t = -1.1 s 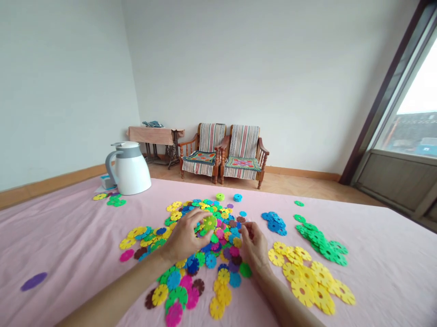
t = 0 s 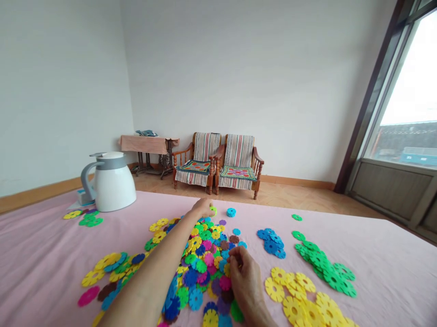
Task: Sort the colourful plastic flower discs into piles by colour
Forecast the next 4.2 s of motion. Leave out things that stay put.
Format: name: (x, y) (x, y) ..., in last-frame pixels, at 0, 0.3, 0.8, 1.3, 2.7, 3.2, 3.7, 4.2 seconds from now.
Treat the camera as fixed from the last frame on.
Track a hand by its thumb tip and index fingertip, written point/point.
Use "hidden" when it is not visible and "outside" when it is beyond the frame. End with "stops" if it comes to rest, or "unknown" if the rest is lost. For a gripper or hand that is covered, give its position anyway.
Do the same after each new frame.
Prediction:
green flower disc: hidden hidden hidden hidden (213, 241) (306, 246) (308, 247) hidden
right hand: (233, 258)/(229, 259) (233, 258)/(228, 260) (234, 258)/(229, 258) (236, 261)/(230, 258) (216, 248)/(210, 239) (304, 244)/(303, 242) (309, 247)/(302, 241) (216, 261)/(210, 254)

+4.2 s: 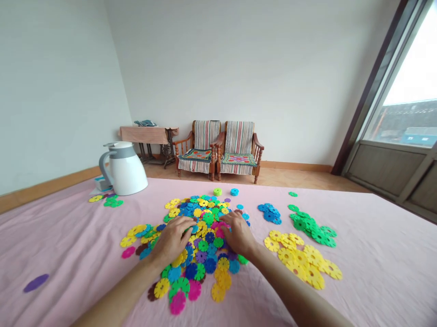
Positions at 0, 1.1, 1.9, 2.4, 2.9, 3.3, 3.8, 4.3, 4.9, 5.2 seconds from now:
green flower disc: hidden (246, 222) (294, 208) hidden hidden hidden hidden hidden hidden hidden
left hand: (191, 228)/(198, 225) (193, 229)/(199, 226) (193, 229)/(198, 225) (194, 229)/(200, 225) (206, 242)/(212, 236) (225, 294)/(232, 267) (208, 249)/(217, 244) (206, 244)/(214, 233) (210, 244)/(218, 228) (207, 238)/(214, 236)
right hand: (224, 226)/(218, 221) (251, 220)/(246, 223) (287, 213)/(281, 208) (247, 224)/(240, 220) (246, 222)/(236, 219) (237, 231)/(226, 225) (243, 230)/(234, 230) (239, 231)/(233, 227) stops

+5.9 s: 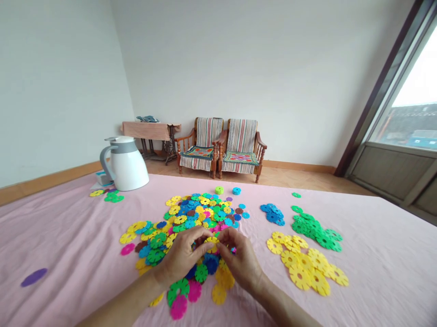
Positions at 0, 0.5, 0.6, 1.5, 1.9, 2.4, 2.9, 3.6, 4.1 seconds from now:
yellow flower disc: (212, 243) (272, 233) (277, 237) hidden hidden hidden hidden hidden hidden
left hand: (214, 243)/(213, 241) (203, 231)/(206, 232) (203, 233)/(207, 235) (202, 236)/(206, 234) (201, 231)/(206, 228) (183, 221)/(190, 218) (180, 216)/(184, 216) outside/(193, 251) (210, 243)/(215, 218)
right hand: (220, 245)/(219, 246) (271, 226)/(270, 232) (280, 230)/(280, 235) (280, 233)/(267, 231) (275, 229)/(265, 232) (241, 239)/(229, 238) (244, 234)/(236, 234) stops

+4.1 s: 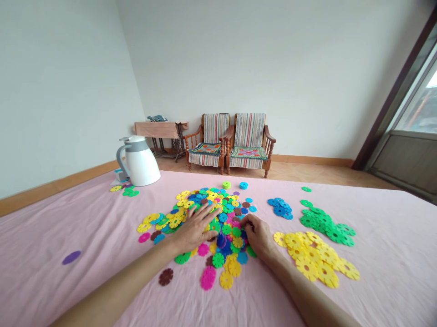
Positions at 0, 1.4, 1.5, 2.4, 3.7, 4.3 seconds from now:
green flower disc: hidden (208, 256) (209, 254) (288, 207) hidden hidden
blue flower disc: hidden hidden hidden hidden (215, 230) (278, 210)
left hand: (217, 233)/(221, 211) (208, 270)/(210, 249) (209, 265)/(210, 248) (206, 219)/(207, 218) (213, 230)/(216, 224) (212, 232)/(217, 227)
right hand: (250, 227)/(242, 227) (249, 227)/(241, 227) (249, 227)/(241, 227) (292, 203)/(290, 204) (232, 231)/(226, 226) (281, 205)/(279, 212)

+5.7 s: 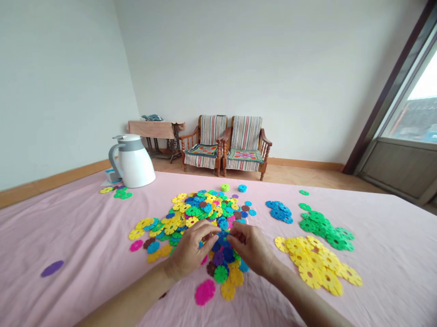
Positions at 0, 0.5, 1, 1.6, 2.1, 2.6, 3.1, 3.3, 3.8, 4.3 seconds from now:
blue flower disc: (224, 238) (272, 210) hidden hidden hidden hidden hidden hidden hidden hidden
blue flower disc: hidden hidden (221, 222) (254, 216) hidden hidden hidden hidden hidden hidden
left hand: (217, 237)/(222, 234) (219, 242)/(230, 231) (212, 232)/(220, 225) (203, 219)/(206, 216) (179, 203)/(182, 200) (173, 203)/(175, 201) (183, 210)/(186, 207) stops
right hand: (231, 236)/(231, 244) (272, 209)/(270, 213) (249, 222)/(244, 225) (259, 217)/(259, 223) (218, 250)/(209, 253) (177, 269)/(180, 267) (223, 239)/(214, 235) (237, 224)/(229, 225) (230, 240)/(227, 229) (235, 227)/(229, 229)

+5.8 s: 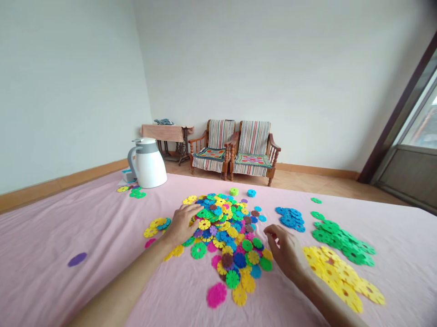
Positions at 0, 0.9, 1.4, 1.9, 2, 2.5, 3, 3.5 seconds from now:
green flower disc: hidden (236, 251) (337, 232) hidden hidden hidden hidden hidden
green flower disc: hidden hidden hidden hidden hidden (200, 219) (236, 250) (307, 218)
left hand: (198, 219)/(206, 209) (233, 246)/(235, 249) (217, 226)/(220, 226) (207, 222)/(212, 212) (208, 223)/(213, 215) (206, 217)/(209, 216) (233, 246)/(236, 244) (227, 238)/(231, 237)
right hand: (270, 236)/(264, 238) (245, 253)/(241, 259) (340, 226)/(341, 228) (305, 225)/(300, 223) (301, 226)/(295, 225) (283, 233)/(276, 232) (249, 255)/(243, 258) (312, 221)/(313, 227)

